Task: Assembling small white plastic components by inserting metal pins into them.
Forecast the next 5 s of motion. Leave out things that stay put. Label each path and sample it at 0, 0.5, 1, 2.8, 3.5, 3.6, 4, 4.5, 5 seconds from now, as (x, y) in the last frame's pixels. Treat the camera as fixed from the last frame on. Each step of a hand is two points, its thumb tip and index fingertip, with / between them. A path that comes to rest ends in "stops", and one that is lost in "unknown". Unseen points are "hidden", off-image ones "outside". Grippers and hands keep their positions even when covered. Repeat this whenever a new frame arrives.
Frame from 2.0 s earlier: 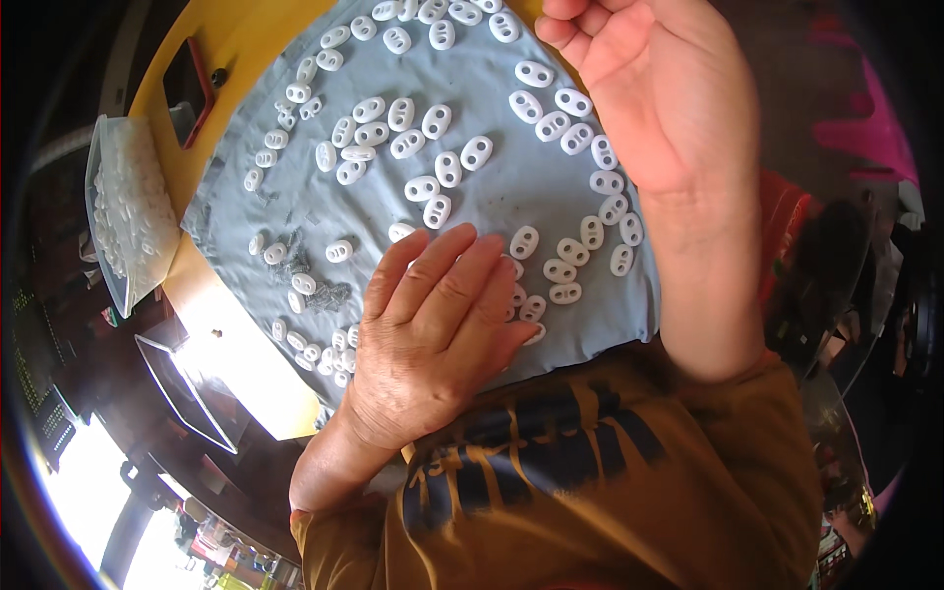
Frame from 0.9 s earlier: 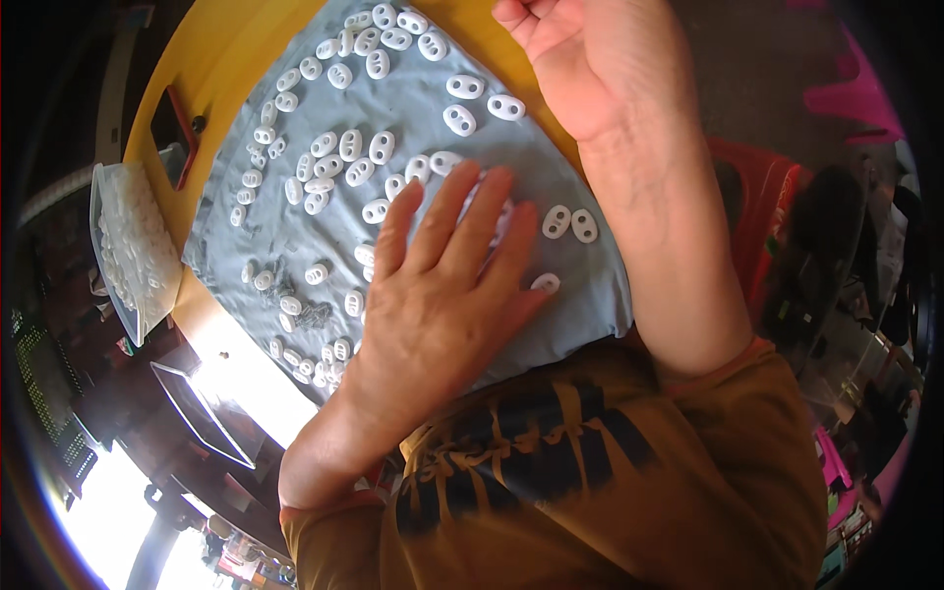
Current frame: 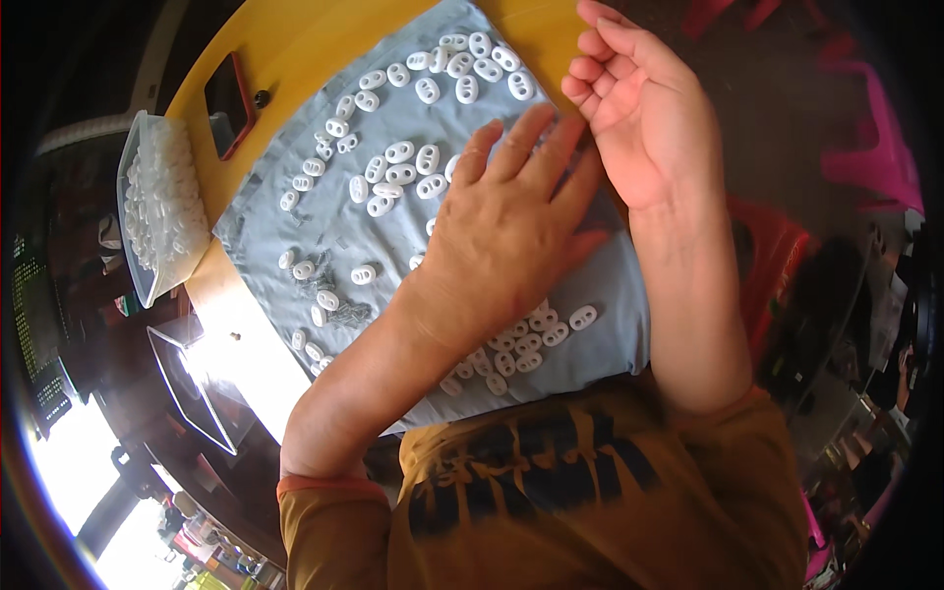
bunch of white oval plastic housings: (501, 302) (496, 288) (506, 285) (480, 275) (490, 284) (491, 281) (477, 309) (474, 289) (458, 283)
left hand: (579, 225)/(591, 152) (511, 143)/(493, 68) (517, 201)/(492, 125) (507, 431)/(507, 410) (446, 442)/(435, 439) (455, 437)/(444, 429) (458, 407)/(455, 381) (488, 398)/(486, 363) (402, 399)/(383, 380)
right hand: (618, 13)/(603, 10) (561, 42)/(530, 29) (548, 46)/(529, 28) (469, 96)/(462, 96) (429, 194)/(409, 123) (430, 192)/(412, 118) (424, 198)/(407, 130) (429, 118)/(423, 121) (423, 133)/(429, 87)

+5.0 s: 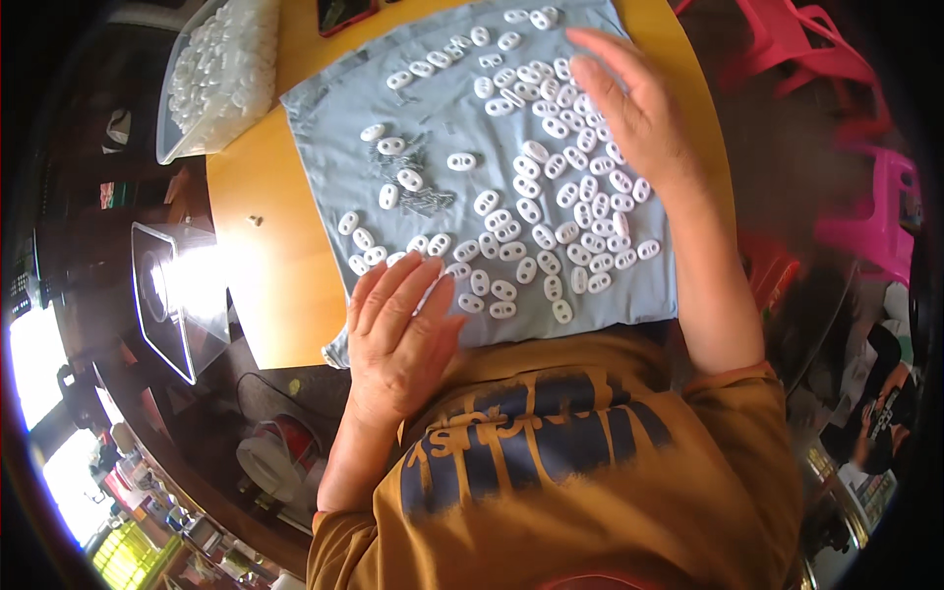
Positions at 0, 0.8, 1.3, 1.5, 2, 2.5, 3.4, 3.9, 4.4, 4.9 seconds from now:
bunch of white oval plastic housings: (568, 192) (569, 191) (559, 179) (565, 184) (565, 188) (563, 192) (577, 219) (590, 216) (572, 220) (572, 220)
left hand: (449, 317)/(448, 283) (430, 62)/(427, 45) (470, 59)/(465, 53) (511, 79)/(506, 69) (456, 60)/(468, 42) (432, 72)/(435, 57) (535, 191)/(537, 139) (538, 246)/(550, 197) (504, 281)/(524, 242) (451, 285)/(461, 264)
right hand: (579, 65)/(577, 42) (539, 44)/(540, 4) (524, 51)/(516, 15) (532, 60)/(517, 34) (523, 64)/(505, 24) (518, 92)/(511, 65) (563, 148)/(562, 136) (537, 94)/(531, 79) (518, 86)/(521, 75) (522, 79)/(525, 74)

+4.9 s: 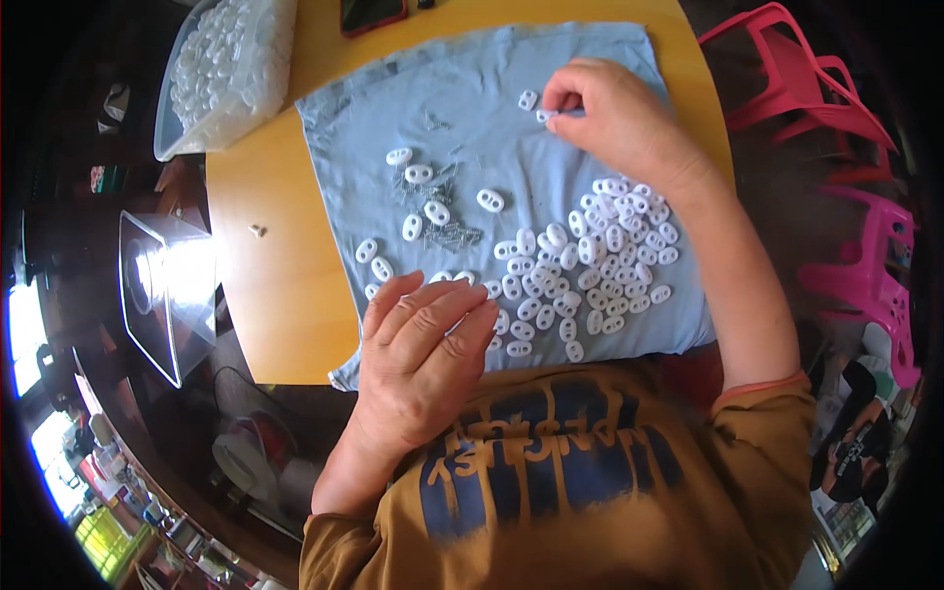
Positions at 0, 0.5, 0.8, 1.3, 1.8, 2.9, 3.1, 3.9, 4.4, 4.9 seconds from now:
small white plastic plunger: (546, 115) (549, 150) (593, 205) (610, 225) (561, 274) (552, 274) (550, 276) (549, 283) (549, 292) (534, 294)
left hand: (473, 326)/(490, 310) (435, 254)/(443, 225) (452, 163)/(470, 141) (499, 213)/(505, 202) (538, 280)/(536, 268) (543, 302)/(535, 290) (541, 300)/(537, 291) (541, 303)/(537, 298) (539, 314)/(539, 308) (501, 285)/(512, 276)
right hand: (557, 116)/(560, 110) (561, 155)/(554, 138) (613, 209)/(587, 185) (630, 228)/(598, 200) (592, 278)/(565, 242) (574, 280)/(556, 257) (573, 279)/(557, 258) (571, 287)/(552, 264) (572, 296)/(551, 271) (557, 299)/(541, 240)

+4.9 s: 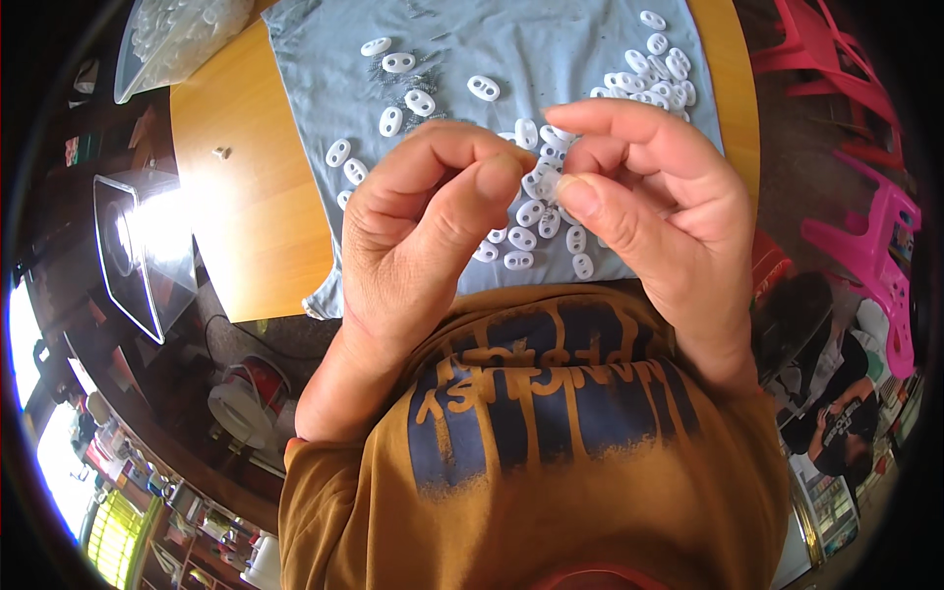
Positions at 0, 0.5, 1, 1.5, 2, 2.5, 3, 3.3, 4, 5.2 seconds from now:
small white plastic plunger: (549, 183) (518, 160) (504, 145) (513, 172) (515, 172) (437, 205) (398, 231) (388, 228) (389, 214) (369, 215)
small metal spring: hidden hidden (518, 159) (527, 173) (529, 169) (456, 204) (420, 230) (409, 225) (410, 213) (387, 212)
white oval two-hole housing: (484, 88) (484, 88) (484, 88) (484, 88) (484, 88) (484, 88) (484, 88) (484, 88) (449, 106) (464, 64)
left hand: (504, 174)/(517, 166) (504, 179)/(523, 137) (487, 168)/(489, 112) (514, 201)/(503, 153) (515, 200)/(510, 159) (438, 229)/(431, 192) (398, 253)/(392, 218) (388, 250)/(383, 214) (390, 238)/(377, 185) (375, 242)/(359, 189)
right hand: (577, 194)/(556, 120) (544, 144)/(526, 87) (539, 180)/(530, 151) (544, 182)/(536, 175) (541, 179)/(549, 174) (504, 150)/(496, 130) (461, 24)/(451, 26) (458, 23)/(442, 17) (482, 111)/(476, 92) (491, 75)/(457, 51)

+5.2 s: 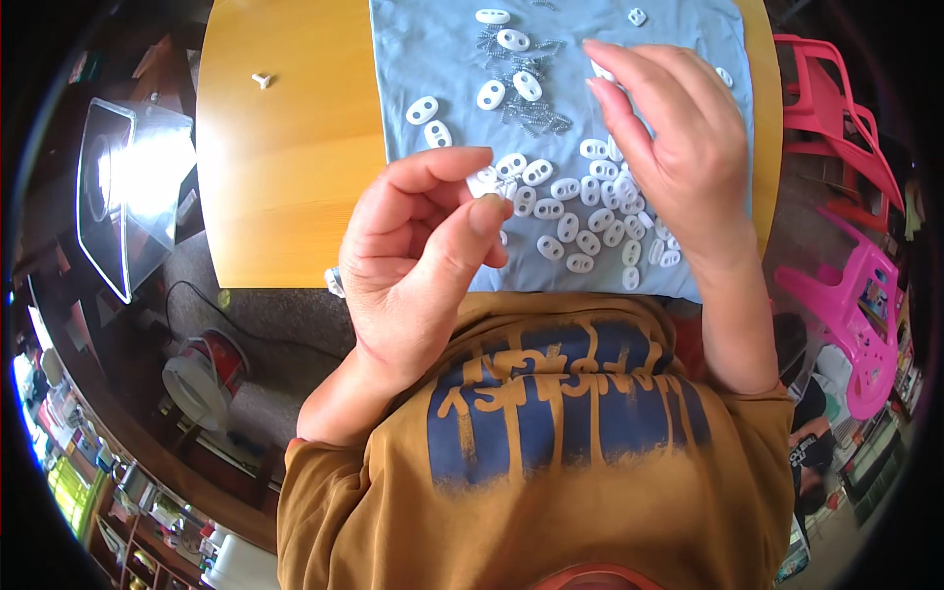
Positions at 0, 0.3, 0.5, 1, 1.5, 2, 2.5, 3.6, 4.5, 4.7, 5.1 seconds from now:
small white plastic plunger: (484, 184) (471, 177) (472, 173) (493, 176) (485, 180) (512, 213) (513, 214) (473, 249) (519, 227) (528, 228) (535, 226)
small metal spring: (506, 186) (494, 177) (495, 171) (515, 177) (509, 177) (538, 211) (538, 213) (494, 249) (547, 229) (555, 230) (559, 227)
white oval two-hole housing: hidden hidden hidden hidden hidden hidden (570, 185) (566, 191) (593, 226) stops
white oval two-hole housing: (602, 69) (596, 48) (591, 63) (649, 116) (633, 143) (587, 41) stops
left hand: (486, 216)/(474, 154) (482, 206)/(470, 150) (477, 197)/(465, 143) (497, 203)/(488, 146) (487, 205)/(479, 148) (513, 238)/(511, 188) (511, 241)/(509, 188) (470, 269)/(464, 223) (515, 257)/(513, 199) (526, 259)/(524, 199) (535, 253)/(535, 196)
right hand: (612, 87)/(603, 56) (606, 64)/(599, 34) (607, 74)/(604, 45) (659, 152)/(640, 61) (677, 154)/(598, 79) (597, 50)/(593, 29) (653, 25)/(657, 7) (582, 202)/(583, 184) (603, 239)/(581, 202) (615, 226)/(576, 198) (617, 220)/(573, 185)

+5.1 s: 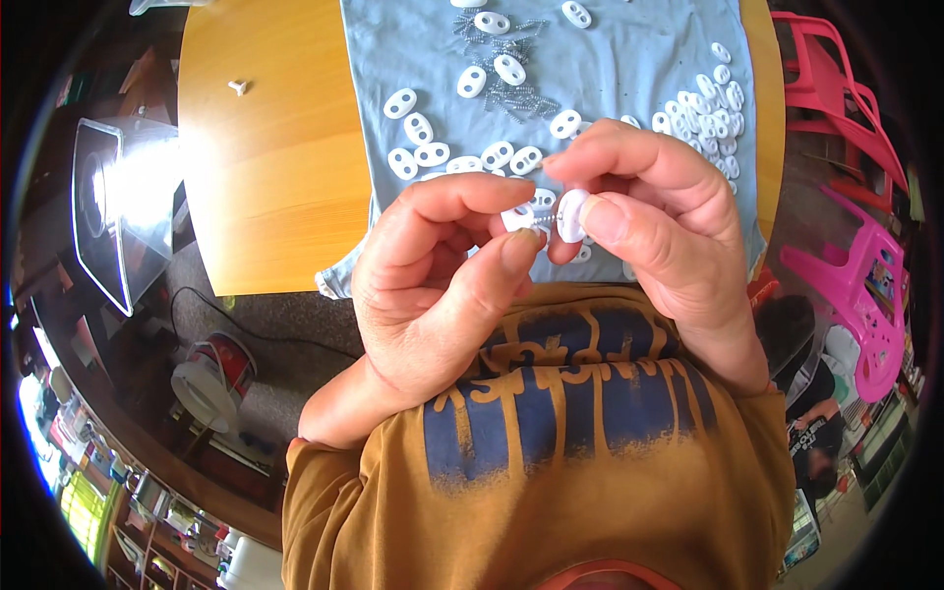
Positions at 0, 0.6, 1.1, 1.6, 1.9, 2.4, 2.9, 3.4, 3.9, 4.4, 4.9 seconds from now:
small white plastic plunger: (518, 218) (529, 218) (524, 209) (532, 212) (541, 216) (557, 238) (576, 232) (591, 245) (602, 238) (426, 70) hidden
white oval two-hole housing: (572, 215) (560, 209) (541, 206) (543, 191) (552, 198) (565, 232) (593, 214) (607, 230) (611, 228) (428, 52) hidden
left hand: (520, 247)/(516, 186) (522, 249)/(517, 192) (517, 238)/(516, 180) (522, 249)/(515, 157) (517, 246)/(524, 151) (536, 268)/(535, 184) (546, 264)/(542, 176) (556, 268)/(567, 201) (566, 259)/(574, 221) (400, 90)/(402, 53) outside
right hand: (606, 208)/(556, 172) (584, 209)/(569, 184) (579, 206)/(551, 180) (558, 240)/(532, 150) (564, 241)/(539, 148) (584, 269)/(544, 181) (610, 271)/(559, 158) (593, 265)/(576, 175) (603, 250)/(589, 176) (612, 222)/(631, 126) (693, 192)/(696, 146)

